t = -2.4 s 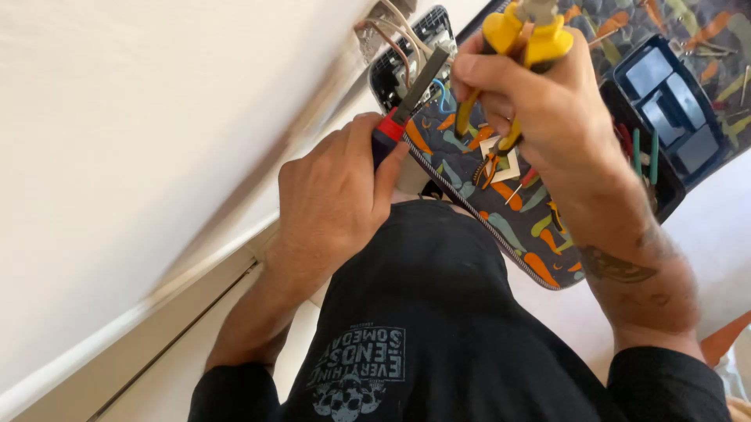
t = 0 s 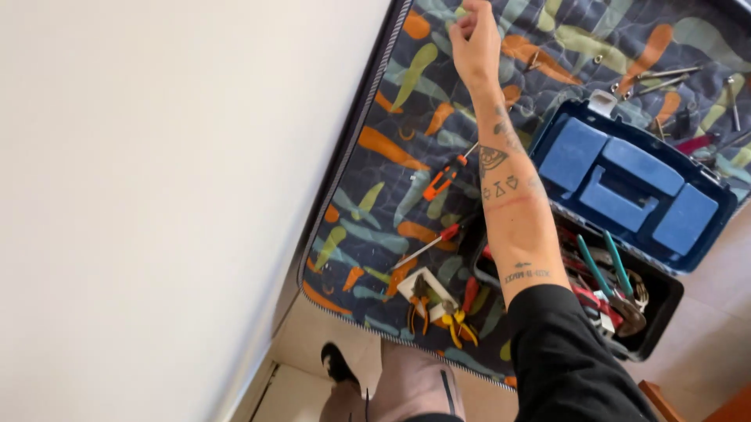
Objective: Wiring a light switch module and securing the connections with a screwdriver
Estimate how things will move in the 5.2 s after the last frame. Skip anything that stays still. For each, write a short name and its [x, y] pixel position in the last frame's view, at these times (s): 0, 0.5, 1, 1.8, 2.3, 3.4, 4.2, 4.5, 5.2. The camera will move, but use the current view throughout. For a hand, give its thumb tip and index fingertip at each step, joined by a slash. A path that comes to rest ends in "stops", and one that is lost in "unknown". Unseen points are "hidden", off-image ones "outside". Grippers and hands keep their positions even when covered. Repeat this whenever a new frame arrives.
pink and purple pliers: hidden [390, 195] [386, 189] outside stops

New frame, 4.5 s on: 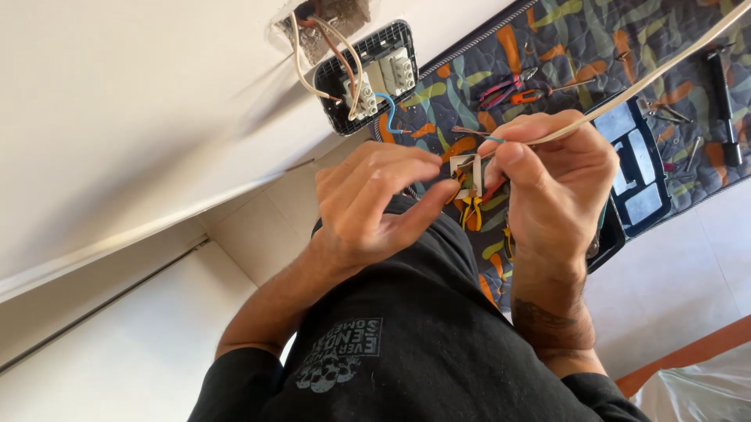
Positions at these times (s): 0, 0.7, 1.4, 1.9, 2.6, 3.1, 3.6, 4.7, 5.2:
white two-core cable: [604, 109] [633, 125] [610, 96] [641, 89] [561, 100] [583, 70] [576, 56] [546, 41] [542, 51]
black-framed light switch module: [366, 77] [366, 77] [366, 77] [366, 77] [366, 77] [366, 77] [340, 72] [363, 87] [360, 79]
left hand: [453, 175]/[432, 167] [484, 162]/[476, 152] [461, 159]/[458, 152] [458, 167]/[454, 154] [417, 180]/[405, 176] [330, 147]/[285, 124] [359, 150]/[295, 115] [389, 155]/[325, 73] [376, 153]/[323, 70]
right hand: [509, 146]/[513, 142] [502, 155]/[514, 152] [475, 163]/[473, 151] [478, 164]/[478, 153] [469, 152]/[470, 146] [519, 96]/[518, 79] [548, 74]/[527, 67] [497, 72]/[502, 61] [504, 73]/[510, 70]

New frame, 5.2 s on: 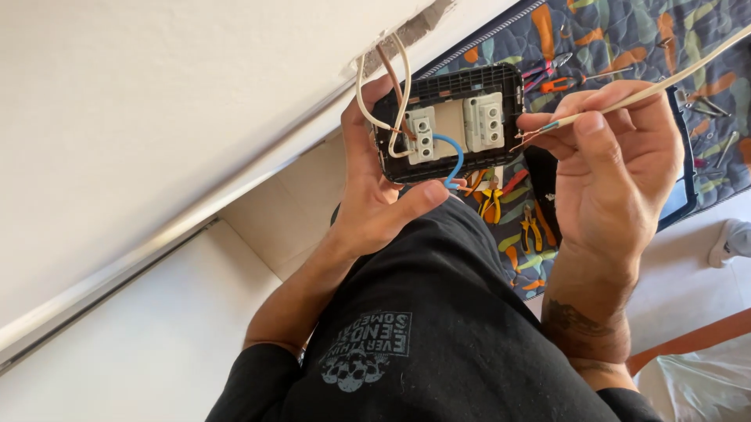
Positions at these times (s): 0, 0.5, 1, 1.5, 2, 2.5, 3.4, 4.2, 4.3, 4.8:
white two-core cable: [640, 96] [638, 99] [638, 105] [644, 97] [652, 101] [661, 103] [668, 125] [649, 118] [642, 117] [623, 120]
black-framed light switch module: [449, 123] [446, 128] [443, 123] [446, 119] [451, 120] [460, 120] [458, 127] [483, 126] stops
left hand: [439, 186]/[381, 85] [455, 161]/[390, 96] [451, 154]/[395, 97] [454, 159]/[412, 101] [443, 155]/[408, 108] [447, 152]/[412, 110] [436, 153]/[407, 113] [434, 156]/[407, 106] [433, 158]/[406, 106] [433, 169]/[403, 115]
right hand: [591, 113]/[595, 109] [587, 117]/[590, 117] [598, 114]/[601, 106] [577, 120]/[585, 112] [582, 133]/[575, 124] [574, 141]/[572, 137] [560, 162]/[580, 146] [540, 145]/[565, 135] [538, 146]/[564, 132] [529, 149]/[552, 134]

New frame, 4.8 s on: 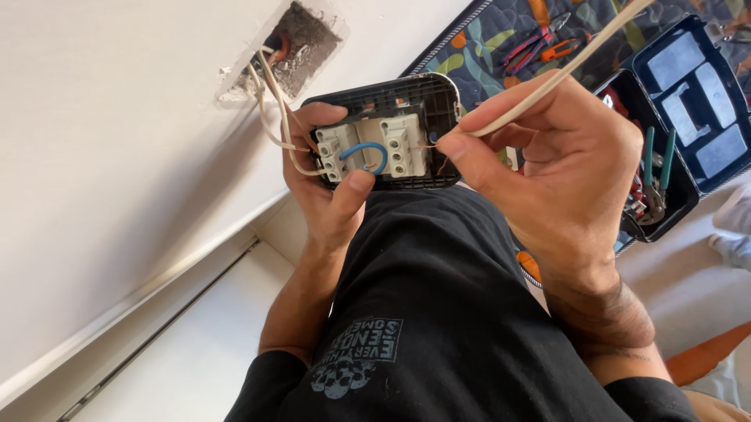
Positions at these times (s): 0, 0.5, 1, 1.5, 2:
white two-core cable: [552, 82] [535, 115] [560, 150] hidden hidden
black-framed light switch module: [383, 132] [379, 165] [371, 180] [342, 151] [323, 149]
left hand: [366, 175]/[338, 119] [338, 184]/[340, 123] [321, 186]/[343, 131] [317, 196]/[290, 129] [311, 178]/[276, 109]
right hand: [452, 137]/[472, 116] [415, 170]/[433, 152] [417, 194]/[436, 175] [563, 74]/[541, 85] [548, 119]/[539, 125]

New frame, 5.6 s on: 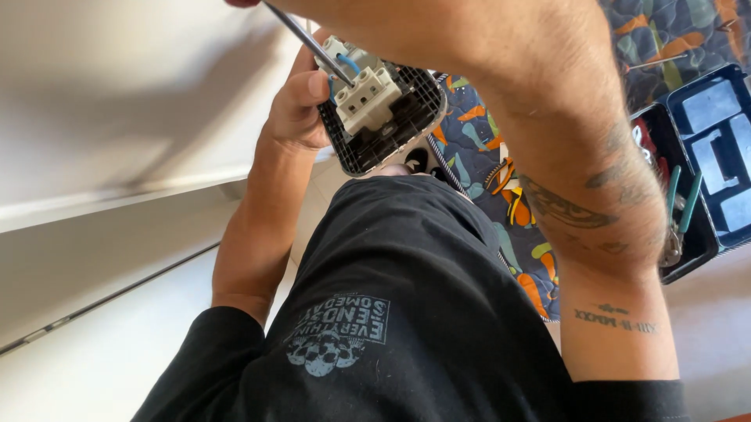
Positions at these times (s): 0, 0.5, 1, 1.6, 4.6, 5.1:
red-handled screwdriver: hidden hidden hidden [329, 34] hidden [555, 185]
left hand: [321, 82]/[373, 16] [317, 85]/[370, 42] [329, 91]/[381, 41] [327, 88]/[370, 12] unknown

